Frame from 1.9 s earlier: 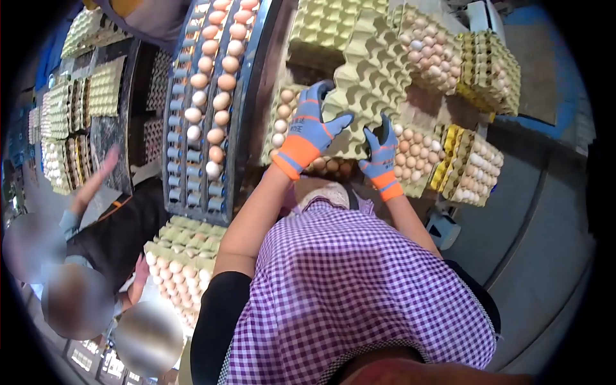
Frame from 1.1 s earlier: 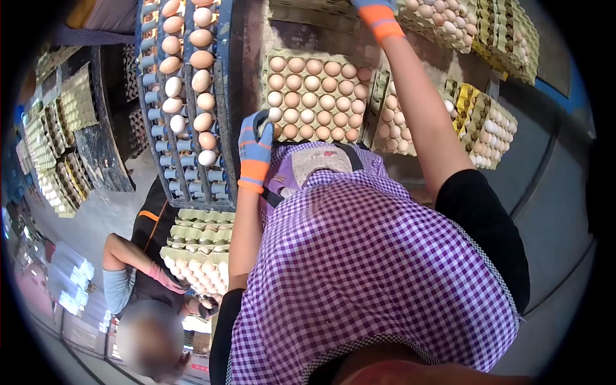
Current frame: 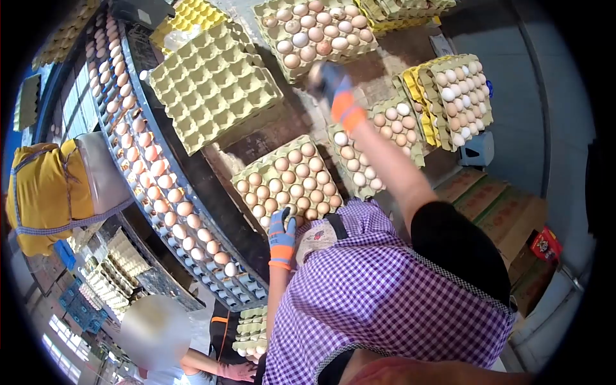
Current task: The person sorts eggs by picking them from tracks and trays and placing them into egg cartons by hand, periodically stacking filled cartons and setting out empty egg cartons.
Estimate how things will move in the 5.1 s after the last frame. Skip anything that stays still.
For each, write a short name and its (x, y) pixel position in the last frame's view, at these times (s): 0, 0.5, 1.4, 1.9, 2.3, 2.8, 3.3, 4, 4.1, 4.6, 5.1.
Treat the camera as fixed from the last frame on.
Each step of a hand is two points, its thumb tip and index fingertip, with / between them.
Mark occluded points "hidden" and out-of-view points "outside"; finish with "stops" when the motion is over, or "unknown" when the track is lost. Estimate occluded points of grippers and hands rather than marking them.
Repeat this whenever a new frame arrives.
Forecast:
brown egg: (295, 156) (295, 156) (295, 156) (331, 153) (310, 149) hidden hidden hidden hidden hidden hidden
brown egg: (308, 149) (308, 149) (331, 158) (345, 164) hidden hidden hidden hidden hidden hidden hidden
pale egg: (316, 164) (316, 164) (316, 164) (316, 164) (316, 164) (310, 165) (329, 163) (384, 178) hidden hidden hidden
brown egg: (335, 200) (335, 200) (335, 200) (335, 200) (335, 200) (334, 201) (333, 203) (350, 205) (345, 207) (365, 202) hidden
left hand: (293, 220)/(288, 210) (297, 227)/(290, 218) (301, 223)/(294, 214) (318, 216)/(312, 206) (334, 219)/(327, 208) (333, 206)/(335, 199) (335, 208)/(331, 197) (352, 212)/(349, 198) (348, 212)/(344, 199) (366, 212)/(359, 193) (333, 221)/(327, 211)
right hand: (318, 70)/(317, 72) (349, 31)/(346, 26) (298, 158)/(293, 142) (335, 162)/(323, 149) (319, 163)/(312, 153) (312, 166)/(304, 157) (335, 175)/(333, 156) (379, 191)/(383, 178) (387, 182)/(391, 171) (395, 175)/(398, 167) (332, 197)/(334, 192)

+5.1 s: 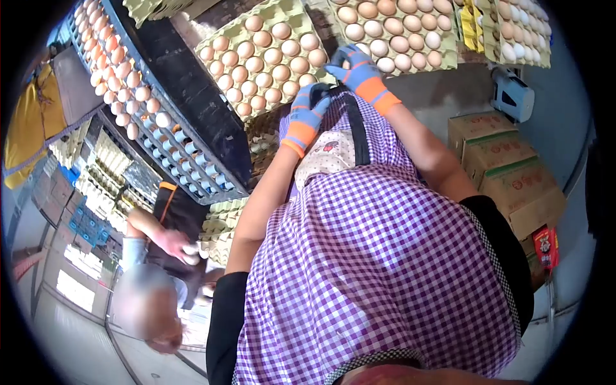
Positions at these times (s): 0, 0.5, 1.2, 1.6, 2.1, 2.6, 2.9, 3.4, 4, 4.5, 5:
empty green egg tray: (149, 8) (149, 8) (149, 8) (149, 8) outside outside outside (408, 42) (406, 28) (399, 26) (407, 25)
brown egg: (317, 58) (362, 57) hidden hidden hidden hidden hidden hidden hidden hidden hidden
left hand: (329, 101)/(322, 86) (309, 107)/(306, 97) (301, 106)/(294, 95) (270, 137)/(268, 130) (264, 168)/(261, 162) (289, 169)/(287, 165) (266, 136)/(264, 129) (268, 136)/(267, 128) (287, 141)/(283, 134) (267, 125)/(259, 119) (250, 80)/(244, 67)
right hand: (330, 67)/(335, 61) (362, 62)/(369, 45) (449, 38)/(464, 37) (448, 44)/(462, 36) outside unknown

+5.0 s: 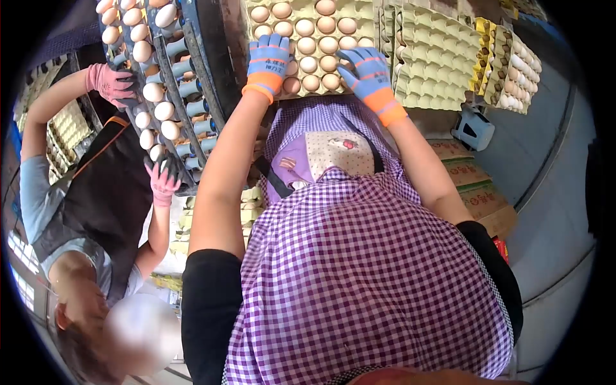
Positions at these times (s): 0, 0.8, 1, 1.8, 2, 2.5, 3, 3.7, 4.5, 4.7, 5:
left hand: (287, 57)/(286, 42) (242, 54)/(250, 59) (252, 27)/(241, 24) (287, 94)/(284, 79) (289, 89)/(291, 84) (307, 93)/(294, 75) (451, 70)/(444, 48) (385, 83)/(384, 55) (268, 119)/(233, 111) (258, 133)/(226, 128) (261, 143)/(239, 137)
right hand: (338, 68)/(338, 53) (322, 12)/outside (343, 4)/(342, 0) (327, 40)/(319, 35) (318, 82)/(311, 73) (331, 92)/(334, 70) (453, 68)/(464, 62) (462, 56)/(467, 49) (442, 57)/(464, 47) (435, 54)/(452, 45) unknown

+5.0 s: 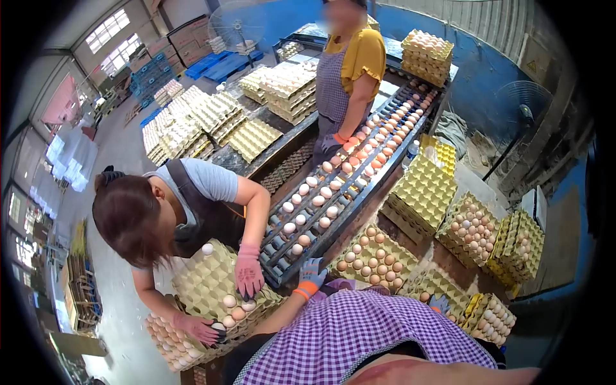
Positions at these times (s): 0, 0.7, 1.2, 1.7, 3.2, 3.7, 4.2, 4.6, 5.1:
brown egg: (382, 236) (382, 236) (382, 236) (382, 236) (382, 236) (382, 236) (415, 254) hidden hidden
left hand: (327, 270)/(323, 258) (339, 272)/(337, 264) (336, 274)/(334, 266) (359, 246)/(367, 230) (453, 291)/(479, 270) (361, 256)/(359, 245) (358, 269)/(359, 260) (361, 263)/(363, 258) (380, 270)/(388, 264)

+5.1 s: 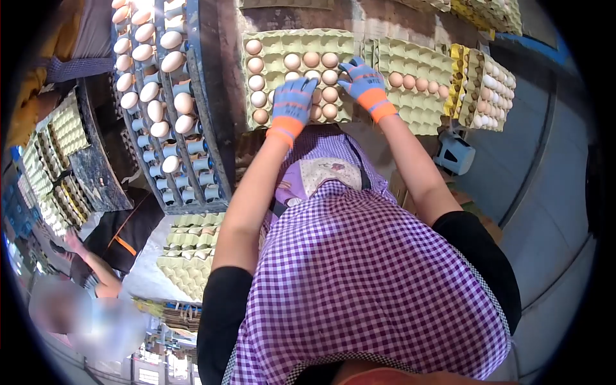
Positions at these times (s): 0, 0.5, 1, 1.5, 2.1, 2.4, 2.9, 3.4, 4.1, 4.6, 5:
brown egg: (253, 46) (253, 46) (253, 46) (253, 46) (253, 46) (253, 46) (253, 46) (253, 46) (253, 46) (245, 51) (239, 55)
pale egg: (256, 83) (256, 83) (256, 83) (256, 83) (256, 83) (256, 83) (256, 83) (256, 83) hidden hidden (243, 145)
left hand: (311, 97)/(315, 82) (308, 89)/(306, 76) (313, 101)/(312, 91) (351, 115)/(348, 99) (395, 114)/(390, 95) (406, 106)/(403, 96) (421, 114)/(419, 109) (278, 136)/(277, 128) (260, 80)/(223, 80) (270, 101)/(256, 89) (229, 132)/(230, 121)
right hand: (340, 82)/(343, 70) (340, 80)/(340, 74) (330, 99)/(329, 90) (382, 117)/(388, 102) (422, 107)/(429, 95) (442, 101)/(453, 95) (440, 112)/(440, 107) (439, 108)/(444, 104) (394, 79)/(398, 65) (232, 65)/(225, 49) (244, 58)/(233, 54)

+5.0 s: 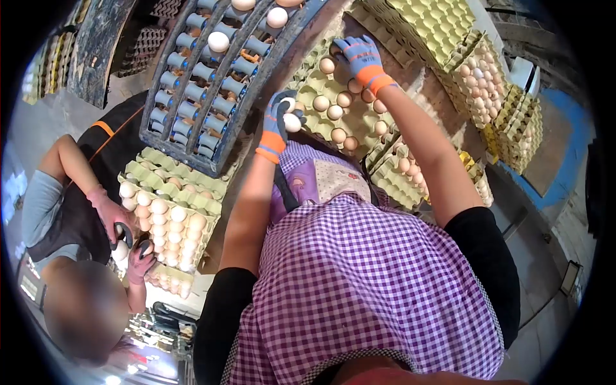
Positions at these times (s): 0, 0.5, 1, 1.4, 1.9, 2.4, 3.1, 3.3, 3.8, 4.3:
brown egg: (337, 48) (362, 57) (327, 59) (255, 40) (279, 32) hidden hidden hidden hidden hidden
pale egg: (292, 122) (291, 117) (290, 112) (230, 82) (246, 72) hidden hidden hidden hidden hidden
left hand: (285, 101)/(292, 92) (294, 119)/(300, 100) (304, 120)/(300, 96) (249, 79)/(225, 66) (335, 113)/(334, 85) (359, 86)/(375, 78) (319, 110)/(334, 94) (328, 108)/(336, 90) (338, 107)/(338, 104) (211, 93)/(191, 84)
right hand: (340, 54)/(335, 43) (358, 49)/(357, 42) (317, 67)/(320, 50) (256, 42)/(259, 16) (401, 99)/(410, 88) (387, 103)/(400, 91) (348, 102)/(351, 93) (364, 109)/(365, 103) (343, 143)/(344, 129) (235, 62)/(229, 33)

